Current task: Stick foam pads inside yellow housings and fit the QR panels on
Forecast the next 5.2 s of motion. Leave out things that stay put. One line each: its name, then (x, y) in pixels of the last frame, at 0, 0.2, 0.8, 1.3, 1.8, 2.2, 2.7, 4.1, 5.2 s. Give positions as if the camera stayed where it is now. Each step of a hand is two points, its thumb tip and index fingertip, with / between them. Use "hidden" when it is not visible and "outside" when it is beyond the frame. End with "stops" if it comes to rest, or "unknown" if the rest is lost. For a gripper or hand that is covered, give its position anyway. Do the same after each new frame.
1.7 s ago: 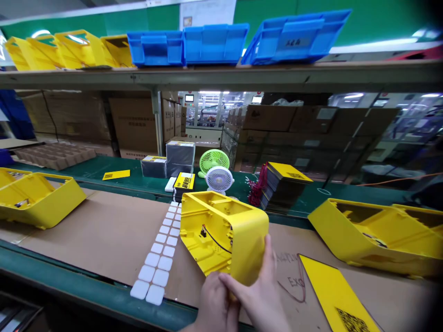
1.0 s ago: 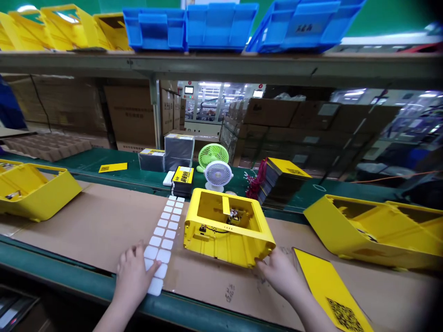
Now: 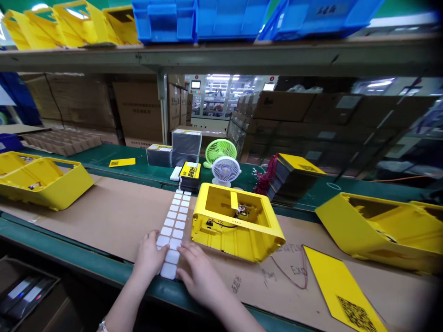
strip of white foam pads: (174, 231) (173, 230) (174, 229) (172, 247) (178, 239) (180, 237) (180, 237) (174, 235) (172, 226)
single white foam pad: hidden hidden hidden hidden hidden hidden (176, 246) (218, 258) (216, 281)
left hand: (165, 243)/(159, 232) (158, 242)/(153, 233) (160, 232)/(155, 223) (165, 243)/(161, 233) (173, 243)/(164, 239) (177, 244)/(168, 240) (179, 246)/(169, 242) (165, 235)/(165, 231) (205, 263)/(217, 268)
right hand: (181, 272)/(177, 247) (168, 273)/(174, 235) (179, 251)/(176, 241) (172, 256)/(170, 252) (168, 247)/(175, 248) (175, 250)/(177, 243) (175, 250)/(176, 243) (231, 268)/(225, 261) (224, 287)/(223, 290)

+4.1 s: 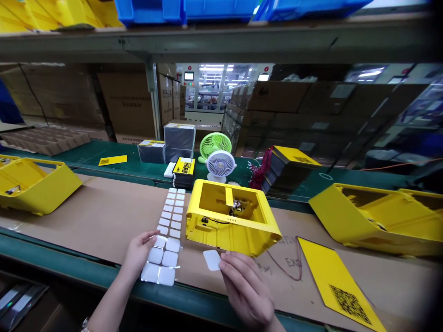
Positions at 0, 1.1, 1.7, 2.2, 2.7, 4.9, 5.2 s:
yellow plastic housing: (231, 217) (231, 217) (231, 217) (233, 229) (238, 242) stops
single white foam pad: (212, 260) (210, 286) (233, 251) (237, 243) (225, 240) stops
left hand: (158, 236)/(159, 232) (198, 267)/(211, 272) (192, 232)/(176, 211) (192, 237)/(194, 231) (192, 252)/(194, 246) stops
right hand: (226, 270)/(220, 264) (218, 293)/(217, 296) (243, 256)/(243, 249) (246, 253)/(242, 248) (235, 245)/(226, 237) (230, 243)/(222, 231) (228, 260)/(224, 255)

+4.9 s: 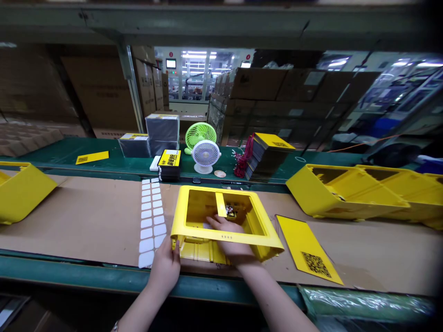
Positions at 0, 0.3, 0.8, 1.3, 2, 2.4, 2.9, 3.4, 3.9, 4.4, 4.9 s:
yellow plastic housing: (223, 225) (223, 226) (223, 226) (224, 223) (226, 221) (224, 219) (217, 225) (221, 235) (221, 239) stops
yellow QR panel with wire: (306, 247) (306, 247) (306, 247) (306, 247) (306, 247) (306, 247) (300, 241) (295, 217) (253, 192) (225, 186) (215, 187)
left hand: (179, 240)/(182, 234) (179, 240)/(182, 235) (178, 239)/(182, 236) (177, 241)/(182, 233) (178, 239)/(185, 234) (177, 230)/(179, 218) (175, 224)/(178, 223) (174, 217)/(171, 206) (176, 196)/(177, 163) (194, 187)/(195, 182) (188, 186)/(192, 183)
right hand: (216, 227)/(208, 217) (215, 242)/(212, 239) (200, 246)/(206, 225) (199, 247)/(206, 232) (202, 243)/(208, 224) (233, 255)/(230, 246) (292, 252)/(321, 252) (296, 235)/(316, 216) (282, 232)/(289, 176) (257, 187)/(248, 181) (242, 189)/(237, 187)

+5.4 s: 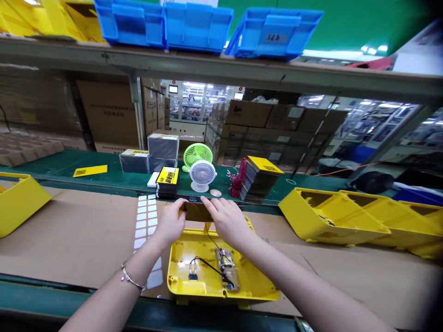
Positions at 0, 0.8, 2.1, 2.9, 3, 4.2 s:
yellow plastic housing: (219, 260) (220, 261) (225, 267) (213, 238) stops
yellow QR panel with wire: (201, 212) (201, 221) (210, 222) (212, 218) (212, 220) (218, 222)
yellow and black printed faceplate: (168, 176) (168, 176) (168, 176) (168, 176) (168, 176) (165, 154)
left hand: (187, 211)/(193, 205) (184, 215)/(194, 209) (182, 214)/(187, 213) (196, 209)/(191, 198) (195, 203)/(191, 201) (150, 168)/(146, 165)
right hand: (216, 213)/(203, 197) (213, 216)/(213, 218) (236, 218)/(234, 218) (227, 217)/(232, 199) (224, 212)/(228, 204) (223, 206)/(224, 210)

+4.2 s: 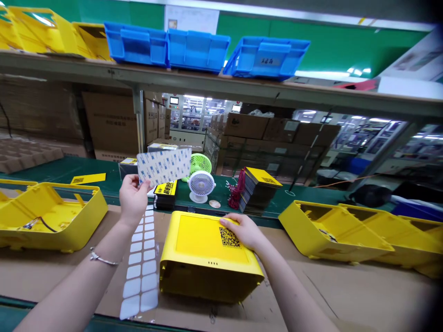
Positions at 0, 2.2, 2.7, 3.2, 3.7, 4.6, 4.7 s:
yellow plastic housing: (210, 256) (217, 265) stops
yellow and black printed faceplate: (164, 167) (191, 271) (168, 246) (190, 257) (217, 243) (211, 237) (210, 236)
white backing paper with blue print: (164, 167) (214, 293) hidden hidden hidden hidden hidden
left hand: (149, 180)/(145, 177) (172, 234)/(217, 240) (146, 212)/(178, 203) (164, 233)/(173, 212) (199, 271)/(209, 223) (207, 272)/(211, 226) (205, 268)/(210, 226)
right hand: (222, 220)/(222, 225) (254, 291)/(255, 303) unknown

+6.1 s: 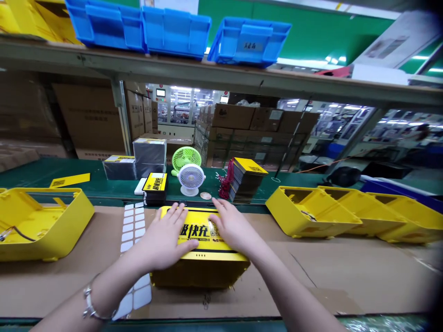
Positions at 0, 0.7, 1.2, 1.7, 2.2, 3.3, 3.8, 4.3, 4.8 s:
yellow plastic housing: (199, 251) (199, 251) (198, 248) (227, 226) (264, 212) stops
strip of white foam pads: (133, 243) (133, 243) (133, 243) (133, 243) (133, 243) (162, 258) (179, 256) (197, 252) (241, 207)
yellow plastic housing: (42, 223) (42, 223) (42, 223) (42, 223) (42, 223) (42, 223) (18, 226) (79, 253) (178, 255)
left hand: (197, 242)/(189, 209) (198, 246)/(194, 211) (159, 279)/(152, 246) (198, 244)/(197, 231) (194, 275)/(194, 260) (138, 260)/(133, 241) (64, 227)/(57, 228) (144, 260)/(141, 246) (224, 329)/(223, 290)
right hand: (210, 217)/(209, 204) (200, 242)/(200, 214) (231, 272)/(225, 258) (208, 256)/(207, 236) (249, 230)/(256, 225) (179, 315)/(180, 258) (198, 308)/(196, 256) (221, 254)/(221, 249) (296, 232)/(290, 222)

